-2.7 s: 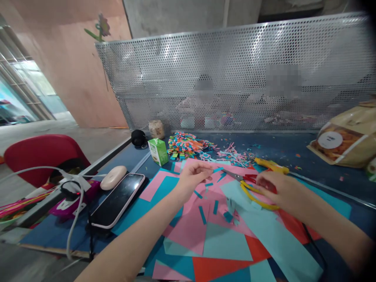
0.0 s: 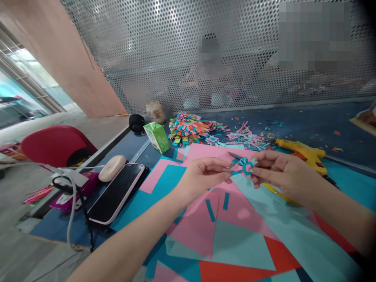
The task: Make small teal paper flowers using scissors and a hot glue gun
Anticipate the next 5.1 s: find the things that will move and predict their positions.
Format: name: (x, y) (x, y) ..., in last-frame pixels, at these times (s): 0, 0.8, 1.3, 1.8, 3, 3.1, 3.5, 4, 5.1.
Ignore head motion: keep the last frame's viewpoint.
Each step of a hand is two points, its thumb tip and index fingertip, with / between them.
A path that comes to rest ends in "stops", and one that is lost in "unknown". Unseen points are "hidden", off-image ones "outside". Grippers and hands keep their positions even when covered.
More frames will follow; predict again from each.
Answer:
short teal paper strip: (236, 172) (234, 171) hidden hidden hidden hidden hidden hidden (226, 171)
left hand: (233, 176)/(234, 168) (233, 174)/(232, 168) (235, 176)/(233, 168) (235, 176)/(233, 168) (236, 179)/(234, 166) (235, 178)/(233, 166) (235, 175)/(234, 163) (236, 175)/(235, 164) (221, 159)/(231, 163)
right hand: (249, 170)/(251, 165) (244, 172)/(247, 167) (244, 174)/(247, 169) (242, 175)/(246, 170) (243, 175)/(246, 170) (243, 176)/(246, 170) (243, 174)/(246, 169) (244, 175)/(246, 168) (244, 172)/(249, 169)

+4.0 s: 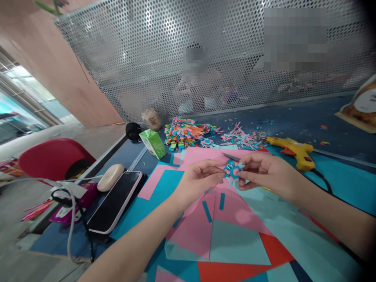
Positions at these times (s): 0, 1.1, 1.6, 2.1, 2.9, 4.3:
left hand: (228, 175)/(227, 165) (213, 161)/(223, 164) (225, 172)/(219, 177) (225, 173)/(222, 172) (225, 170)/(219, 178) (218, 167)/(219, 186)

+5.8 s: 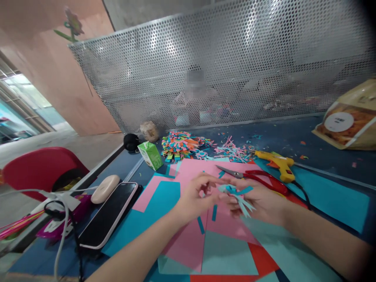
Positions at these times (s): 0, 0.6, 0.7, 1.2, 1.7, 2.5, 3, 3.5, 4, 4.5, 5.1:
small teal and pink paper flower: (233, 192) (215, 177) (214, 178) (214, 178) (212, 176) (205, 172) (205, 171) (204, 171) (206, 171) (209, 173) (210, 174)
short teal paper strip: (246, 190) (221, 170) (221, 171) (222, 171) (219, 169) (209, 165) (209, 164) (208, 164) (210, 166) (214, 166) (215, 167)
yellow hot glue gun: (279, 163) (274, 157) (277, 158) (278, 156) (278, 137) (240, 151) (239, 153) (240, 153) (242, 150) (287, 146) (288, 156)
left hand: (226, 194)/(225, 184) (217, 181)/(211, 185) (216, 181)/(210, 186) (216, 182)/(209, 187) (214, 179)/(208, 185) (206, 173)/(202, 182) (205, 173)/(200, 181) (205, 173)/(199, 182) (207, 173)/(202, 181) (210, 175)/(205, 183) (211, 176)/(206, 183)
right hand: (229, 196)/(221, 183) (262, 154)/(269, 158) (266, 154)/(280, 161) (270, 157)/(279, 167) (271, 149)/(280, 147) (250, 167)/(250, 163) (251, 167)/(248, 167) (251, 167)/(248, 167) (251, 165)/(251, 164) (280, 152)/(292, 149) (271, 152)/(279, 157)

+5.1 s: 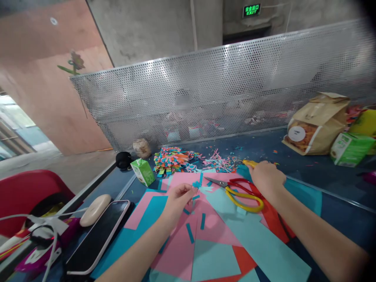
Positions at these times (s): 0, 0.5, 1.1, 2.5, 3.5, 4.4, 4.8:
small teal and pink paper flower: (197, 186) (207, 196) stops
short teal paper strip: (201, 179) (214, 190) (217, 194) (217, 195) (217, 193) (215, 193) (214, 194)
left hand: (198, 187)/(194, 195) (208, 199)/(202, 203) stops
right hand: (248, 162)/(256, 166) (214, 184)/(216, 192) (214, 187)/(215, 194) (214, 187)/(215, 193) (216, 182)/(214, 191) (221, 188)/(223, 193) (218, 197)/(215, 198)

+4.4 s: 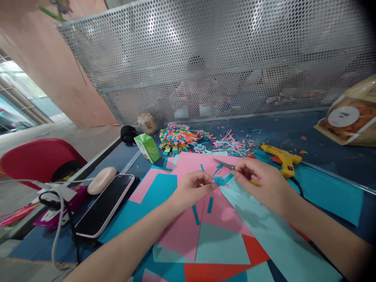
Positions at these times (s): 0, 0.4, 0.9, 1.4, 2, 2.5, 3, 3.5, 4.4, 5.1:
small teal and pink paper flower: (220, 181) (220, 182) (220, 181) (220, 180) (220, 181) (219, 181) (220, 182) (209, 170) (223, 171) (222, 170)
left hand: (221, 186)/(212, 187) (222, 186)/(212, 187) (222, 184)/(212, 187) (222, 183)/(212, 186) (221, 184)/(211, 186) (221, 184)/(211, 186) (222, 185)/(212, 186) (205, 175)/(203, 177) (203, 168)/(200, 172) (212, 175)/(209, 165)
right hand: (236, 173)/(238, 179) (232, 183)/(228, 184) (236, 177)/(231, 170) (235, 180)/(226, 173) (229, 177)/(229, 169) (227, 178)/(228, 167) (227, 181)/(229, 169) (230, 179)/(230, 181) (232, 174)/(230, 174) (228, 172)/(227, 176)

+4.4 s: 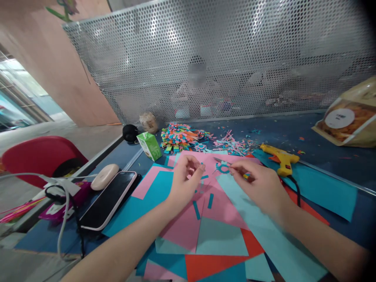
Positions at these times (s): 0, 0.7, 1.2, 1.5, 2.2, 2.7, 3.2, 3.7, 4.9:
left hand: (204, 165)/(201, 168) (213, 171)/(210, 163) (213, 173)/(212, 164) (213, 174)/(212, 166) (216, 175)/(213, 166) (216, 174)/(213, 166) (210, 169)/(214, 163) (212, 170)/(214, 163) (215, 175)/(213, 164)
right hand: (232, 170)/(230, 171) (228, 168)/(227, 173) (226, 171)/(225, 174) (226, 171)/(226, 175) (226, 172)/(226, 176) (225, 173)/(227, 176) (226, 172)/(228, 178) stops

